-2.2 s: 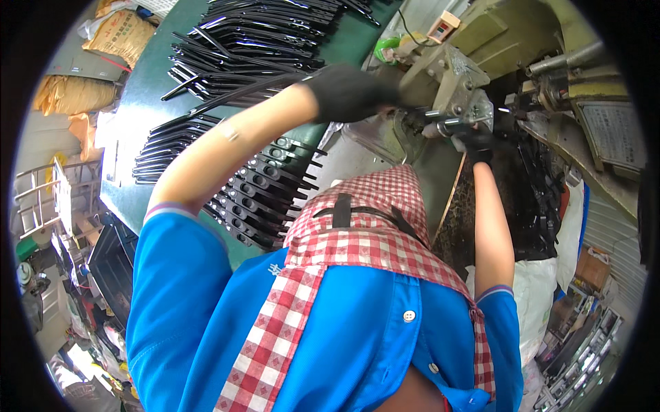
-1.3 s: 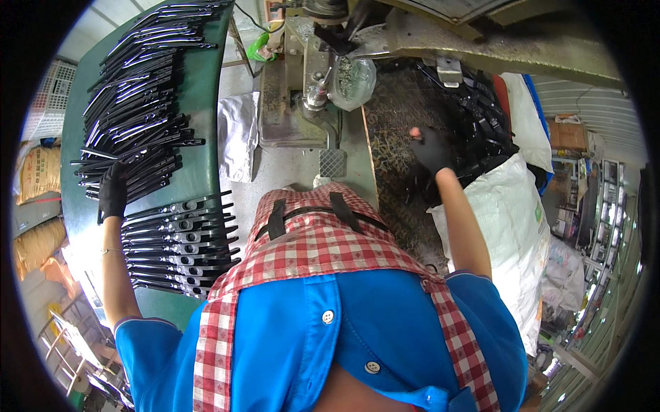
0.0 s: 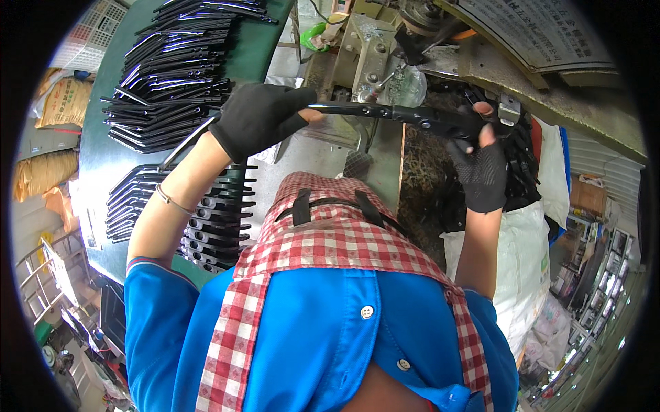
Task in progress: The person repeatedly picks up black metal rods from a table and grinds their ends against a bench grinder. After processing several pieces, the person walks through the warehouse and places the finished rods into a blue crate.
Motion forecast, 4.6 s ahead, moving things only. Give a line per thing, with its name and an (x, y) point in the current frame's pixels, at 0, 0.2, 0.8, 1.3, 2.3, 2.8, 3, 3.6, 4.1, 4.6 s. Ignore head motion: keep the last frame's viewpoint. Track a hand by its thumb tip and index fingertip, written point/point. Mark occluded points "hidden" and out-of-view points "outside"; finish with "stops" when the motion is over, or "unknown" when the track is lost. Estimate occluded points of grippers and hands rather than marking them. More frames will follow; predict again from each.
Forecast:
black bent metal rod: (307, 106) (316, 109) (328, 68) (323, 63) (252, 105) (174, 176) hidden hidden hidden hidden
black end bracket with holes: (438, 122) (416, 116) (407, 81) (404, 88) (348, 104) (223, 173) hidden hidden hidden hidden
left hand: (318, 119)/(308, 104) (319, 120)/(305, 110) (329, 77)/(317, 67) (337, 77)/(329, 66) (260, 115)/(265, 106) (175, 165)/(173, 161) (174, 146)/(173, 138) (309, 22)/(307, 10) outside (368, 153)/(374, 140)
right hand: (481, 120)/(478, 119) (452, 105)/(452, 105) (437, 84)/(440, 88) (429, 92)/(421, 89) (396, 90)/(405, 88) (422, 74)/(422, 70) (412, 74)/(415, 74) (419, 152)/(417, 150) (414, 245)/(413, 245) (386, 315)/(383, 313)

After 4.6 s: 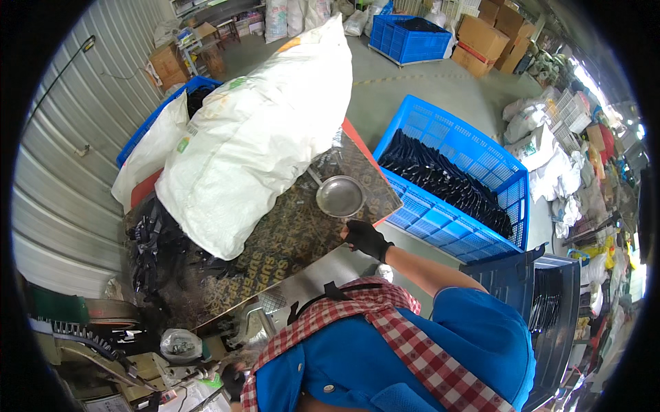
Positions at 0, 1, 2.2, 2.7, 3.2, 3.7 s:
pair of black work gloves: hidden hidden (512, 145) (494, 135) (436, 131) (245, 185)
left hand: (223, 359)/(218, 352) (483, 161)/(489, 169) (506, 143)/(502, 129) (466, 117)/(463, 127) (416, 120)/(411, 130) (249, 193)/(252, 198)
right hand: (338, 236)/(340, 237) (490, 166)/(483, 173) (513, 130)/(509, 132) (507, 123)/(489, 118) (434, 121)/(417, 119) (405, 127)/(395, 135)

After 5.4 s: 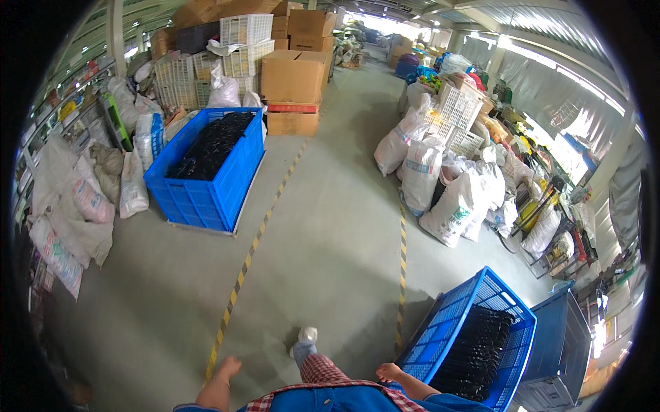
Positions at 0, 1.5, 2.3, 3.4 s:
left hand: (247, 366)/(245, 364) (307, 152)/(305, 155) (350, 101)/(349, 102) (369, 80)/(368, 81)
right hand: (383, 371)/(383, 374) (371, 154)/(371, 156) (388, 130)/(389, 131) (404, 90)/(405, 91)

